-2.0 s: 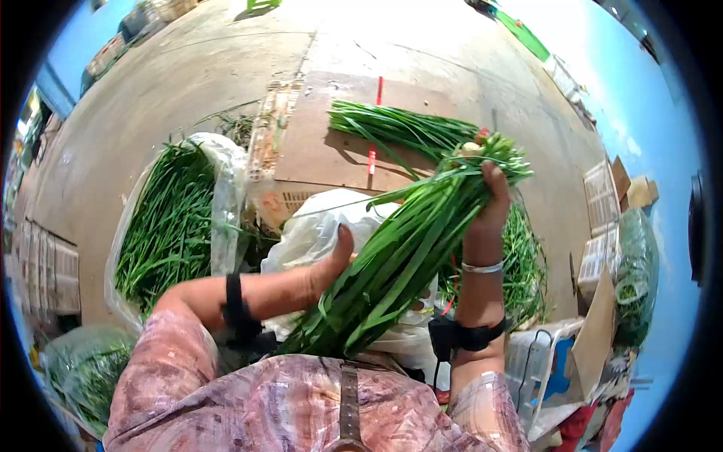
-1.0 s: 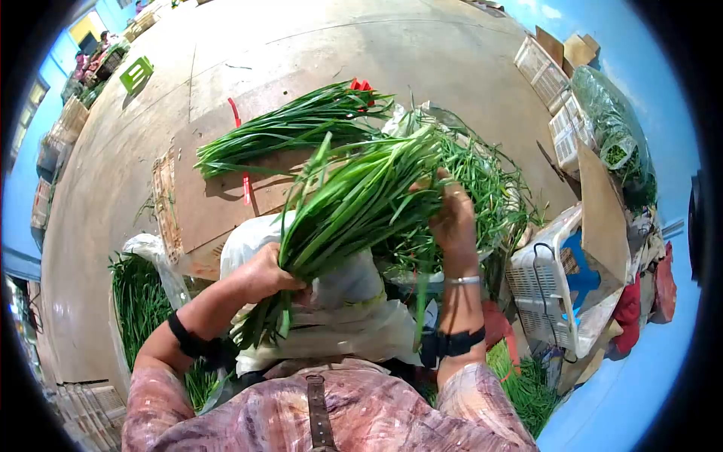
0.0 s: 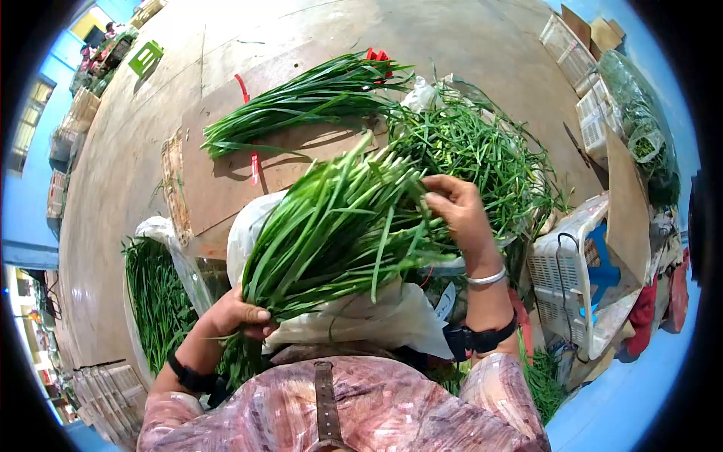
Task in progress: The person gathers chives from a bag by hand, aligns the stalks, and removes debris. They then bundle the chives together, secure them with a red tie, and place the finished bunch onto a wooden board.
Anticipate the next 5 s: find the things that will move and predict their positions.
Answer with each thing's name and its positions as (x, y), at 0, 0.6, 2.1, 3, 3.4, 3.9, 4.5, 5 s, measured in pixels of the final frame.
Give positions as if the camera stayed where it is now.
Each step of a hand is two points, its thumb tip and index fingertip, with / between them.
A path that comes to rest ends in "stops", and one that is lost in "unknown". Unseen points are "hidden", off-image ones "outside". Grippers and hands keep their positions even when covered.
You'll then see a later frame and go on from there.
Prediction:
left hand: (272, 311)/(288, 294) (279, 298)/(298, 292) (283, 298)/(293, 286) (287, 296)/(298, 289) (286, 294)/(299, 286) (275, 293)/(292, 290) (277, 293)/(296, 292) (283, 293)/(299, 283)
right hand: (424, 193)/(418, 183) (403, 193)/(398, 194) (422, 207)/(417, 193) (426, 188)/(423, 188) (423, 199)/(433, 170) (417, 227)/(429, 200) (418, 227)/(423, 218) (424, 176)/(424, 174)

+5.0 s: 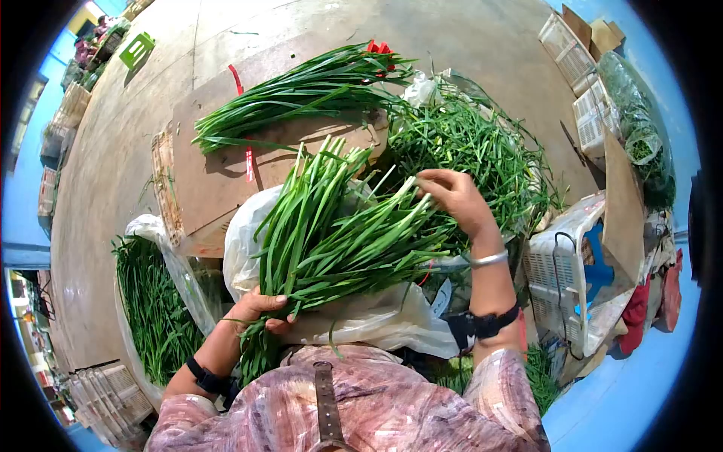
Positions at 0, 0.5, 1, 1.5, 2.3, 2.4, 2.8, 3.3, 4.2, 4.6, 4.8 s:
left hand: (282, 297)/(298, 285) (278, 297)/(294, 290) (280, 297)/(295, 290) (280, 300)/(296, 290) (281, 304)/(299, 293) (282, 304)/(300, 294) (283, 307)/(298, 296) (287, 310)/(300, 301) (290, 315)/(299, 304) (290, 316)/(300, 297) (290, 317)/(298, 292)
right hand: (429, 175)/(428, 173) (415, 209)/(408, 207) (463, 161)/(465, 163) (424, 184)/(417, 183) (487, 142)/(489, 138) (486, 142)/(493, 129) (381, 141)/(381, 148) (406, 167)/(409, 143) (426, 139)/(421, 143) (470, 150)/(486, 139) (394, 192)/(393, 191)

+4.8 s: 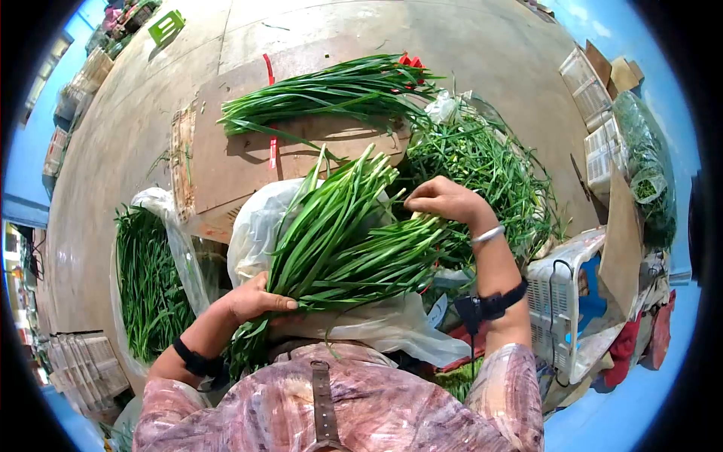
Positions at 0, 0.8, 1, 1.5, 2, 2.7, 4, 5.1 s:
bunch of green chives: (331, 246) (329, 248) (329, 248) (344, 249) (335, 253) (335, 254) (331, 238) (319, 235)
left hand: (297, 305)/(306, 282) (296, 303)/(303, 291) (298, 305)/(304, 290) (288, 306)/(293, 291) (292, 306)/(299, 289) (289, 317)/(298, 289) (273, 283)/(281, 241) (264, 275)/(268, 228)
right hand: (412, 198)/(410, 198) (499, 179)/(498, 171) (470, 172)/(477, 158) (483, 193)/(474, 192) (397, 195)/(400, 196) (526, 197)/(525, 200) (498, 195)/(502, 190) (389, 212)/(389, 209)

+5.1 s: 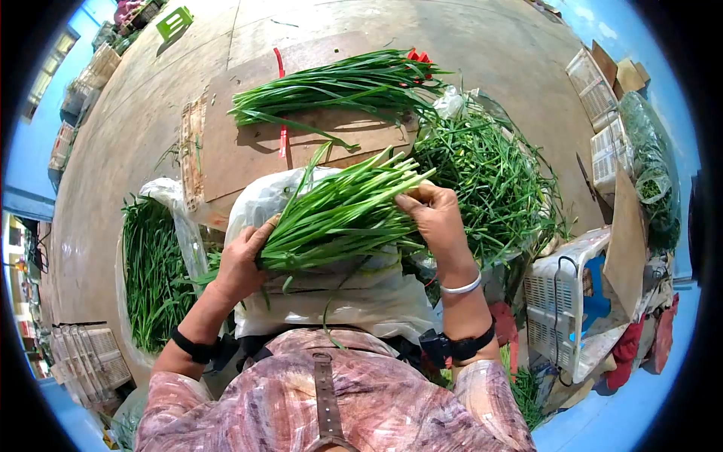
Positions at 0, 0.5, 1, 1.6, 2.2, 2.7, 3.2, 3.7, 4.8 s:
bunch of green chives: (328, 223) (330, 222) (331, 223) (333, 223) (331, 230) (322, 230) (326, 231) (316, 236) (315, 219)
left hand: (272, 261)/(277, 214) (273, 260)/(279, 215) (276, 258)/(278, 211) (273, 256)/(279, 211) (266, 245)/(284, 219) (270, 249)/(282, 215) (276, 249)/(290, 221) (270, 248)/(290, 224) (252, 229)/(260, 191)
right hand: (397, 199)/(397, 196) (514, 182)/(527, 174) (422, 217)/(425, 216) (419, 215)/(419, 214) (452, 222)/(451, 219) (409, 238)/(414, 236) (483, 197)/(493, 181) (358, 166)/(340, 161) (422, 192)/(422, 179)

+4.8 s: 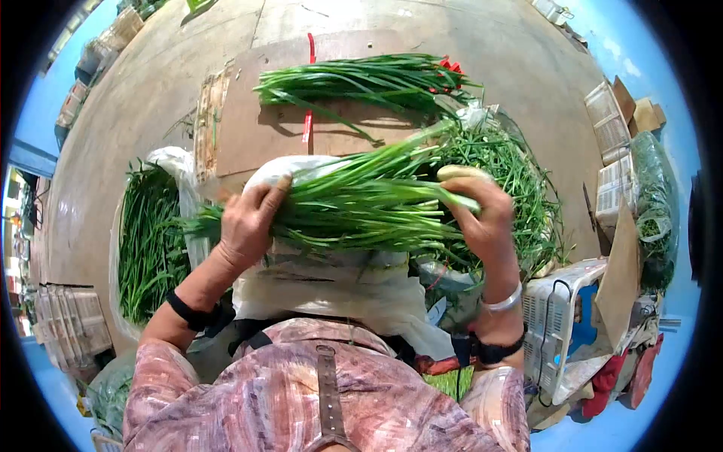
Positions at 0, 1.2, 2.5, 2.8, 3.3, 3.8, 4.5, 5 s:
bunch of green chives: (339, 209) (332, 210) (331, 216) (336, 222) (336, 224) (331, 221) (339, 224) (340, 232)
left hand: (268, 210)/(285, 172) (273, 222)/(289, 176) (275, 220)/(291, 190) (279, 226)/(300, 203) (281, 228)/(301, 203) (277, 228)/(301, 203) (282, 232)/(302, 208) (280, 234)/(299, 213)
right hand: (447, 198)/(450, 185) (472, 210)/(470, 209) (419, 242)/(421, 229) (440, 253)/(440, 245) (438, 214)/(436, 212) (398, 211)/(402, 200) (486, 193)/(498, 192) (526, 189)/(523, 191)

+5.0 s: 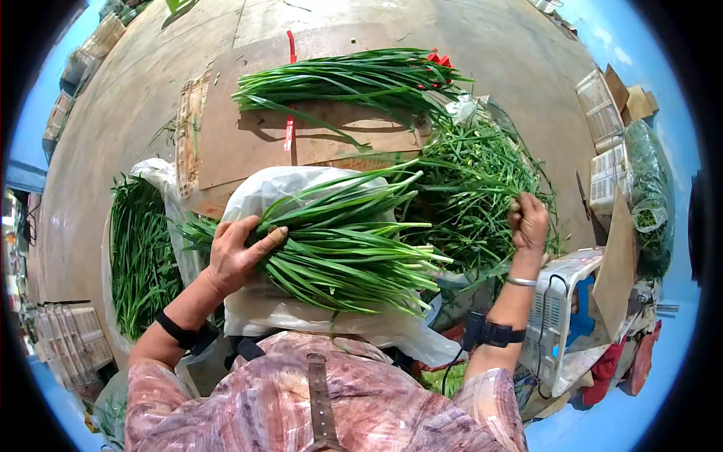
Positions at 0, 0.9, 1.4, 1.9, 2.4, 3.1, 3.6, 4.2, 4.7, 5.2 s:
left hand: (266, 251)/(283, 229) (262, 245)/(273, 213) (239, 277)/(250, 210) (275, 275)/(280, 233) (273, 266)/(285, 234) (278, 266)/(289, 236) (282, 271)/(291, 236) (280, 272)/(286, 222) (283, 272)/(289, 228) (283, 273)/(288, 230)
right hand: (522, 189)/(518, 190) (486, 188)/(471, 193) (419, 214)/(418, 214) (441, 214)/(436, 212) (418, 170)/(417, 168) (418, 166)/(410, 174) (439, 170)/(434, 169) (447, 175)/(441, 177) (415, 206)/(413, 190) (460, 191)/(463, 178)

